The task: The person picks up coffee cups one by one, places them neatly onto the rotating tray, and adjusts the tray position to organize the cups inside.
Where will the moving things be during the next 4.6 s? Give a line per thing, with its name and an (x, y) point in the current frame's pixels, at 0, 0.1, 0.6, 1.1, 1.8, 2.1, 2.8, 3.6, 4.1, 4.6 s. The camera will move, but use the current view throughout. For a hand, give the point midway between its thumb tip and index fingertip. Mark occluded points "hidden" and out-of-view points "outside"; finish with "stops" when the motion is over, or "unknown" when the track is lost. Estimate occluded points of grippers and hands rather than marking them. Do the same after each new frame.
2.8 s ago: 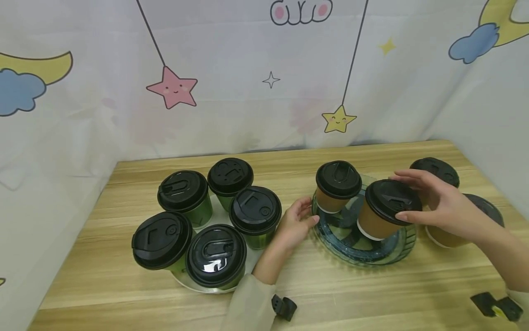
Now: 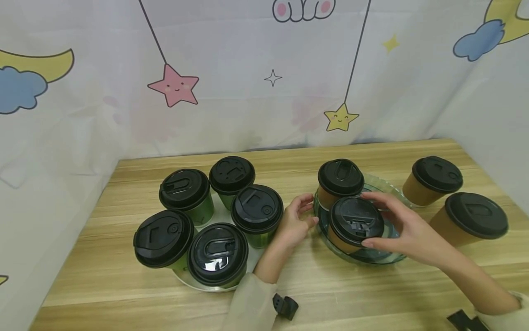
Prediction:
brown coffee cup with black lid: (340, 183) (340, 183) (343, 180) (346, 177) (349, 175) (351, 173) (356, 172) (358, 172) stops
brown coffee cup with black lid: (355, 225) (355, 225) (351, 222) (347, 218) (343, 214) (342, 211) (340, 207) (339, 205) stops
right hand: (358, 215) (359, 215) (377, 202) (388, 195) (394, 192) (405, 184) (433, 160) (435, 153) (431, 156) (428, 158)

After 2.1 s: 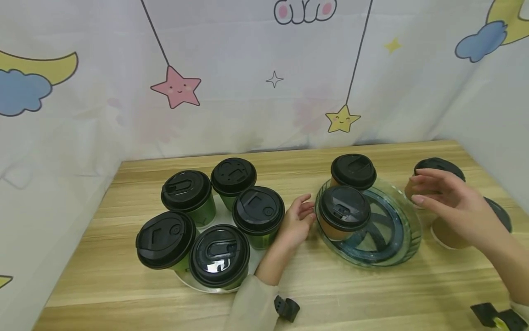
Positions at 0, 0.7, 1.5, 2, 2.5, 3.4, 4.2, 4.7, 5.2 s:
brown coffee cup with black lid: (353, 175) (357, 174) (360, 174) (361, 173) (363, 174) (367, 174) stops
brown coffee cup with black lid: (344, 212) (341, 209) (340, 206) (340, 205) (340, 203) (339, 200) stops
right hand: (407, 186) (435, 162) (437, 155) (433, 157) (430, 160) (430, 159) (437, 153) (438, 151) (436, 160)

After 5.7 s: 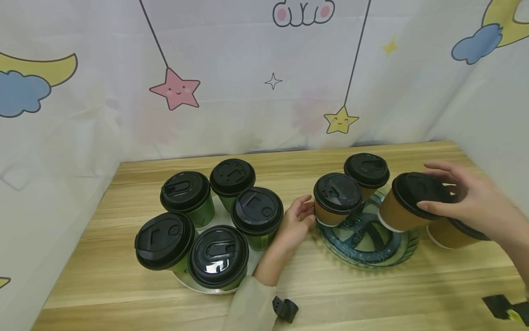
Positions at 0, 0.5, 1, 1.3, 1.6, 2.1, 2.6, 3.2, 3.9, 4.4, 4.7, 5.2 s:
brown coffee cup with black lid: (413, 201) (389, 224) (381, 233) (377, 235) (375, 235) (374, 235) (374, 235) (374, 235) stops
right hand: (414, 183) (386, 208) (375, 219) (370, 222) (368, 222) (368, 222) (373, 220) (398, 210) (453, 192) (476, 200) (475, 203) (474, 203)

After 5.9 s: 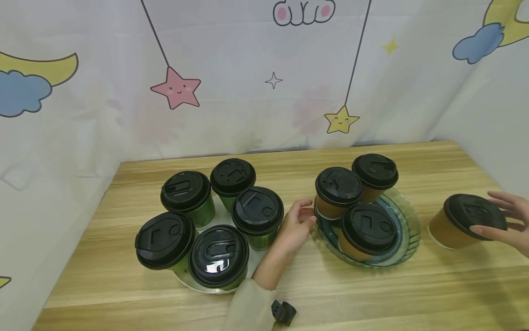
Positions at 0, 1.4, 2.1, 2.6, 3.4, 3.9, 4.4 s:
brown coffee cup with black lid: (374, 177) (384, 181) (389, 183) stops
brown coffee cup with black lid: (338, 192) (342, 185) (344, 181) stops
brown coffee cup with black lid: (367, 233) (356, 226) (352, 222) (349, 219) stops
brown coffee cup with black lid: (467, 221) (470, 221) (461, 211) (428, 218) (406, 228) (403, 229) (402, 229)
right hand: (474, 206) (479, 203) (475, 196) (436, 205) (409, 217) (407, 218) (404, 218)

